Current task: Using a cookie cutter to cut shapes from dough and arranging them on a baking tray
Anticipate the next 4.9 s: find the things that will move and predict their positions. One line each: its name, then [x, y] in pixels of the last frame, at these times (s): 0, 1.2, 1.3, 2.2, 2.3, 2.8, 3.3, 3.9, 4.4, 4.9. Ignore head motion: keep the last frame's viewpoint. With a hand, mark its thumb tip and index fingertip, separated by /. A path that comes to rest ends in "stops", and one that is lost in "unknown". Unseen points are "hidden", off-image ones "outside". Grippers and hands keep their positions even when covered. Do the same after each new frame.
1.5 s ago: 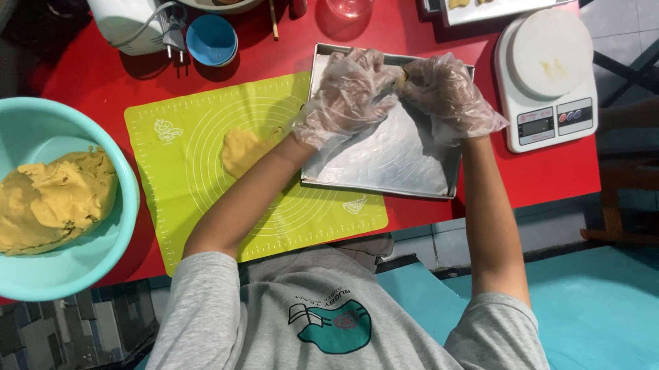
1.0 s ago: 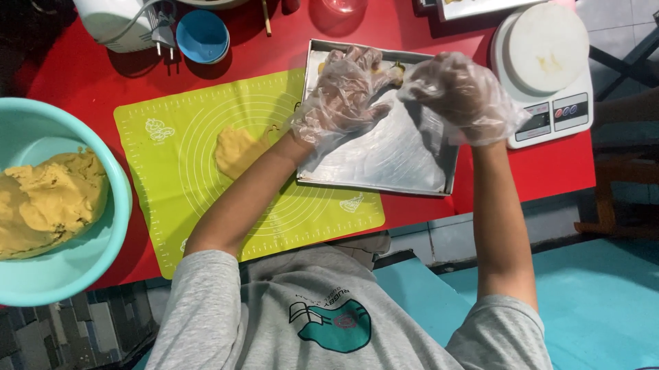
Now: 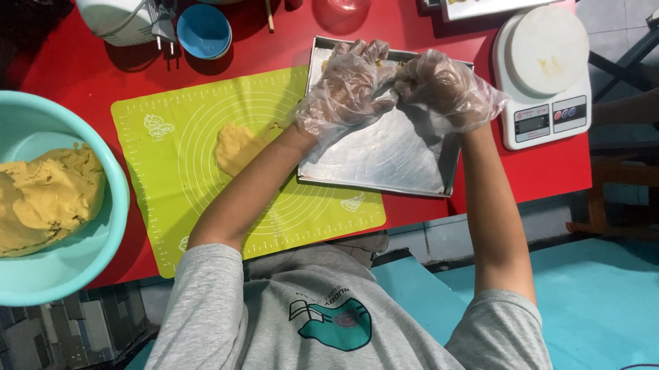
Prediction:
small metal cookie cutter: [396, 74] [398, 74] [400, 76] [402, 75] [402, 74] [404, 73] [404, 75] [405, 80] [402, 77] [383, 37]
left hand: [395, 104]/[400, 60] [396, 100]/[398, 57] [396, 97]/[395, 57] [389, 73]/[396, 64] [365, 52]/[387, 51] [362, 47]/[387, 55] [398, 99]/[405, 79] [400, 90]/[403, 63] [401, 73]/[402, 47] [382, 39]/[366, 42]
right hand: [405, 90]/[404, 93] [420, 90]/[423, 81] [438, 94]/[438, 89] [404, 91]/[411, 57] [407, 88]/[414, 57] [408, 89]/[421, 54] [404, 89]/[428, 40] [416, 73]/[431, 36] [419, 65]/[443, 32] [418, 89]/[418, 75]

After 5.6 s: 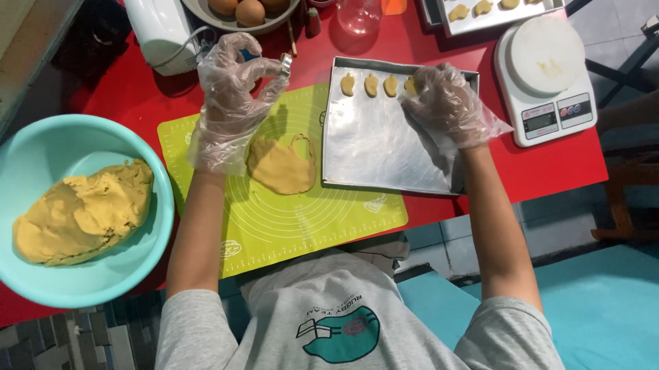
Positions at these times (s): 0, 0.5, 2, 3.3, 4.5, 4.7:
small metal cookie cutter: [286, 66] [263, 75] [266, 124] [266, 124] [275, 161] [273, 162]
square metal baking tray: [399, 127] [399, 127] [393, 130] [405, 109] stops
cut dough cookie shape: [411, 86] [394, 73] stops
left hand: [284, 67]/[278, 68] [260, 80]/[259, 78] [267, 121]/[253, 114] [243, 114]/[240, 120] [227, 100]/[224, 114] [227, 101]/[221, 114]
right hand: [402, 96]/[413, 87] [402, 104]/[420, 75] [296, 187]/[321, 160] [282, 147]/[284, 121] [272, 179]/[277, 140] [271, 179]/[274, 145]

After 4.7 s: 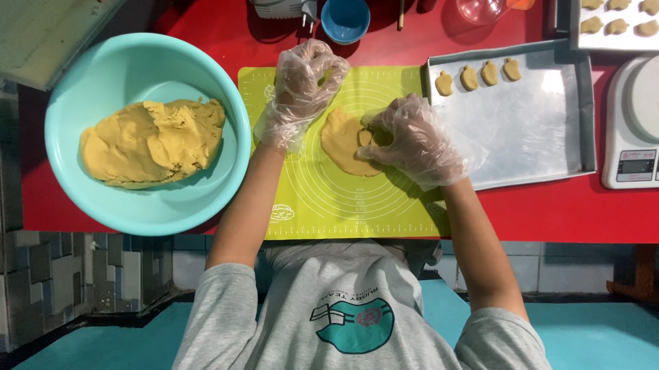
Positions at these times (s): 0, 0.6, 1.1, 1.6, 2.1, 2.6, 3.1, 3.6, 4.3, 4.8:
left hand: [337, 61]/[327, 74] [339, 60]/[336, 69] [338, 61]/[333, 75] [363, 116]/[355, 90] [363, 137]/[352, 100] [357, 132]/[349, 91] [362, 133]/[351, 91] [364, 127]/[354, 90] [365, 99]/[356, 88] [344, 65]/[343, 62]
right hand: [356, 156]/[366, 121] [359, 151]/[367, 119] [359, 151]/[363, 121] [392, 149]/[402, 113] [361, 143]/[378, 151] [359, 139]/[378, 156] [366, 137]/[378, 151] [389, 131]/[396, 139] [378, 115]/[386, 117] [379, 148]/[374, 120]

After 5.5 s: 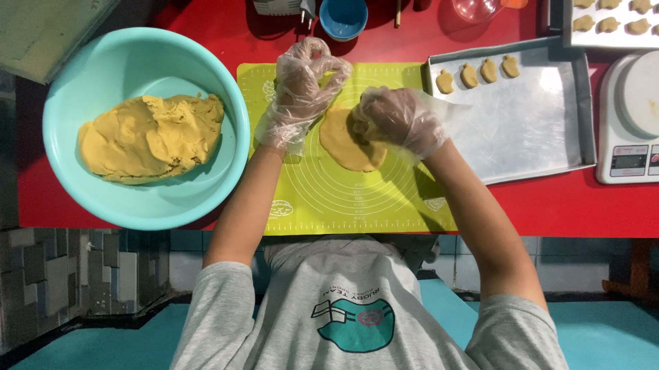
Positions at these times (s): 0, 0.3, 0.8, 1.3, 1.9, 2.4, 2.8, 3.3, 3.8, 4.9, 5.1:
small metal cookie cutter: [358, 128] [358, 128] [359, 128] [359, 127] [358, 127] [361, 128] [360, 126] [360, 127] [363, 128] [418, 138] [476, 124]
cut dough cookie shape: hidden hidden hidden hidden hidden hidden hidden hidden [363, 129] [418, 138] [476, 124]
right hand: [402, 151]/[373, 101] [370, 127]/[366, 112] [359, 133]/[361, 115] [375, 131]/[366, 112] [372, 116]/[366, 110] [370, 116]/[364, 93] [366, 123]/[360, 97] [375, 152]/[356, 106] [367, 111]/[380, 117] [423, 129]/[429, 127] [511, 122]/[502, 118]

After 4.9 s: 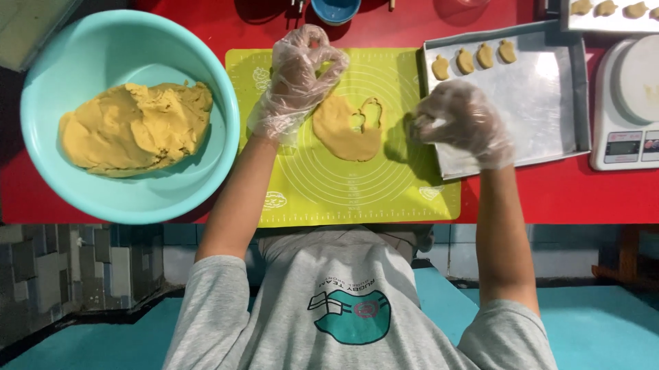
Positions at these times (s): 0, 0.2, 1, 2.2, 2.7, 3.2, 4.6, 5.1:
small metal cookie cutter: [414, 127] [472, 113] [562, 84] [528, 106] [527, 109] [526, 109] [515, 111] [526, 109]
square metal baking tray: [508, 100] [508, 100] [520, 98] [462, 154] [466, 153] [478, 153] stops
cut dough cookie shape: [414, 127] [472, 113] [562, 84] [528, 106] [527, 108] [526, 108] [515, 111] [526, 108]
left hand: [343, 55]/[336, 57] [344, 54]/[335, 57] [453, 128]/[415, 130] [379, 168]/[373, 162] [371, 146]/[384, 135] [489, 133]/[504, 99] [493, 135]/[509, 109] [495, 130]/[514, 106]
right hand: [418, 119]/[425, 117] [508, 110]/[499, 106] [609, 70]/[597, 60] [564, 92]/[550, 94] [555, 92]/[556, 97] [524, 118]/[545, 110] [558, 131]/[565, 118] [550, 133]/[545, 116]

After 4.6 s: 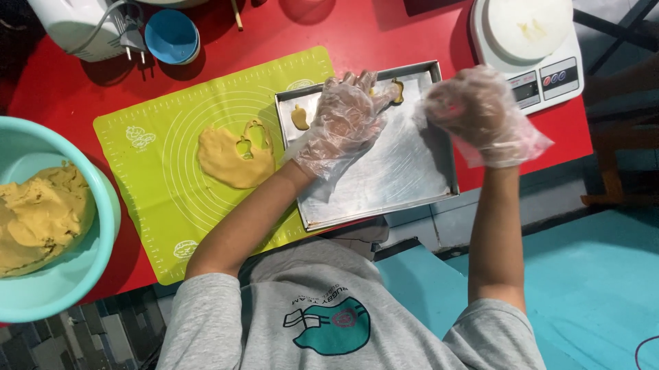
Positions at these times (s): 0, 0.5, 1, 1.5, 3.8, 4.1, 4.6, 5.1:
left hand: [383, 121]/[392, 90] [383, 116]/[394, 87] [383, 112]/[392, 84] [384, 114]/[390, 85] [342, 76]/[365, 59] [341, 77]/[368, 65] [345, 74]/[373, 68] [353, 77]/[364, 75]
right hand: [432, 104]/[435, 88] [413, 112]/[405, 96] [415, 90]/[412, 111] [402, 89]/[416, 102] [428, 116]/[423, 91] [417, 122]/[425, 89] [402, 129]/[398, 100] [410, 120]/[404, 92]

